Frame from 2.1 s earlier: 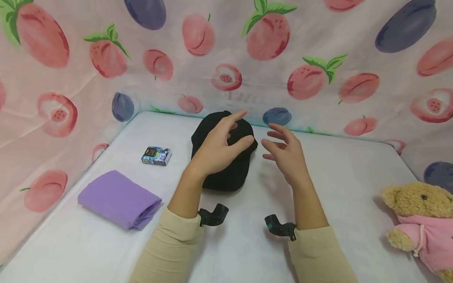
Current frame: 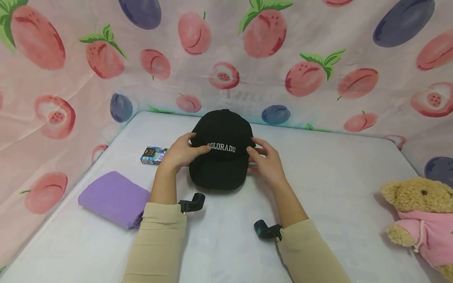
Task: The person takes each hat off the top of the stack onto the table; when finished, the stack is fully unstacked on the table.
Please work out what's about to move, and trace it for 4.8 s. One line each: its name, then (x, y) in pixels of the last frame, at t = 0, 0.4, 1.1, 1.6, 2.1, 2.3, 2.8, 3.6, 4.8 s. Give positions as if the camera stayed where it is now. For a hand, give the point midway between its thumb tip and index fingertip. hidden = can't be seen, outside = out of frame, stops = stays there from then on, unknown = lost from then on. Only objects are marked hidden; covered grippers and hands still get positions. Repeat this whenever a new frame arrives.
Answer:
black cap with white COLORADO lettering: (221, 149) (222, 146) (230, 139) (238, 136) (249, 134) (252, 133) (258, 133) (274, 137) (298, 141)
left hand: (203, 140) (203, 138) (211, 129) (218, 126) (226, 125) (228, 126) (235, 126) (250, 128) (272, 131)
right hand: (250, 143) (252, 140) (262, 132) (271, 128) (281, 126) (283, 126) (292, 124) (306, 127) (328, 135)

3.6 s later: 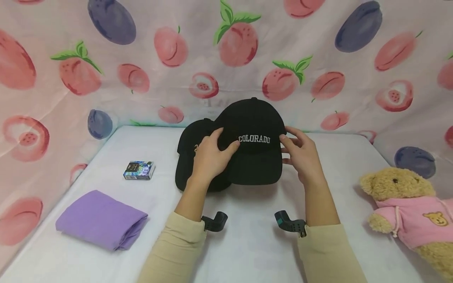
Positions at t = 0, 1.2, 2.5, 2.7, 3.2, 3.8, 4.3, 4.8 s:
black cap with white COLORADO lettering: (253, 141) (275, 143) (289, 149) (291, 150) (296, 152) (300, 154) stops
left hand: (231, 134) (253, 135) (268, 147) (270, 150) (273, 157) (279, 159) stops
right hand: (284, 129) (304, 135) (316, 141) (317, 143) (315, 150) stops

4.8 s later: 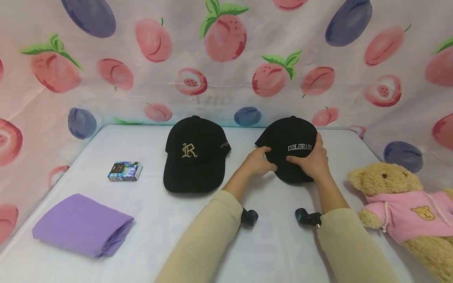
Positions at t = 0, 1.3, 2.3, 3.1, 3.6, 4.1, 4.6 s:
black cap with white COLORADO lettering: (292, 149) (303, 146) (312, 144) (321, 143) (326, 143) (331, 141) (339, 141)
left hand: (274, 157) (273, 170) (259, 166) (232, 152) (210, 142) (186, 135) (173, 136)
right hand: (304, 145) (315, 143) (322, 142) (333, 143) (338, 144) (342, 144) (348, 143)

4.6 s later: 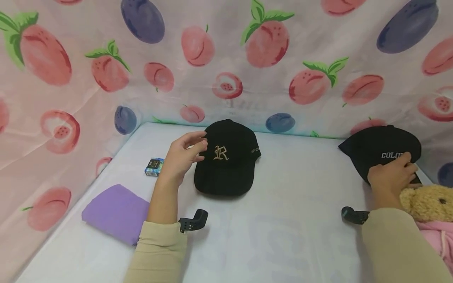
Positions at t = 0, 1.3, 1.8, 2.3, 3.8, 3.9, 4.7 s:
black cap with white COLORADO lettering: (384, 156) (390, 155) (393, 155) stops
left hand: (207, 138) (206, 152) (205, 159) (206, 160) unknown
right hand: (395, 158) (397, 151) (382, 143) (370, 145) (316, 142) (314, 142) (293, 143)

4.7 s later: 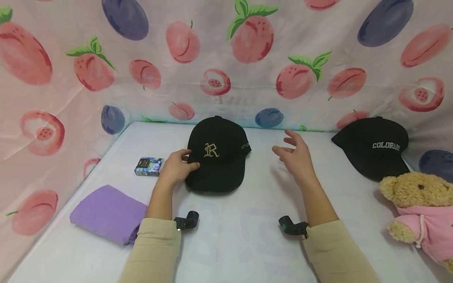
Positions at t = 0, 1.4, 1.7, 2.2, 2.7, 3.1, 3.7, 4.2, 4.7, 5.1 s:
black cap with gold letter R: (217, 153) (217, 153) (217, 153) (217, 153) (218, 151) (219, 149) (220, 146) (225, 143) (230, 139) (233, 137)
left hand: (195, 157) (196, 157) (197, 157) (198, 157) (199, 155) (198, 152) (200, 148) (205, 144) (210, 141) (213, 140)
right hand: (280, 138) (244, 155) (244, 155) (245, 154) (245, 152) (246, 149) (248, 146) (253, 142) (261, 137) (265, 135)

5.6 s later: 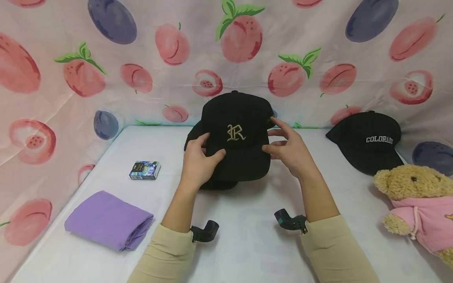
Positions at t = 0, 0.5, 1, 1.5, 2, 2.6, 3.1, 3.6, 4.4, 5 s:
black cap with gold letter R: (237, 136) (244, 137) (252, 135) (257, 135) (267, 136) (276, 136) (284, 132) (289, 137) (294, 140) (297, 140)
left hand: (217, 142) (225, 145) (234, 144) (238, 144) (248, 143) (257, 140) (265, 137) (273, 144) (279, 148) (282, 148)
right hand: (268, 131) (275, 131) (283, 130) (288, 130) (296, 132) (303, 133) (312, 130) (316, 134) (311, 144) unknown

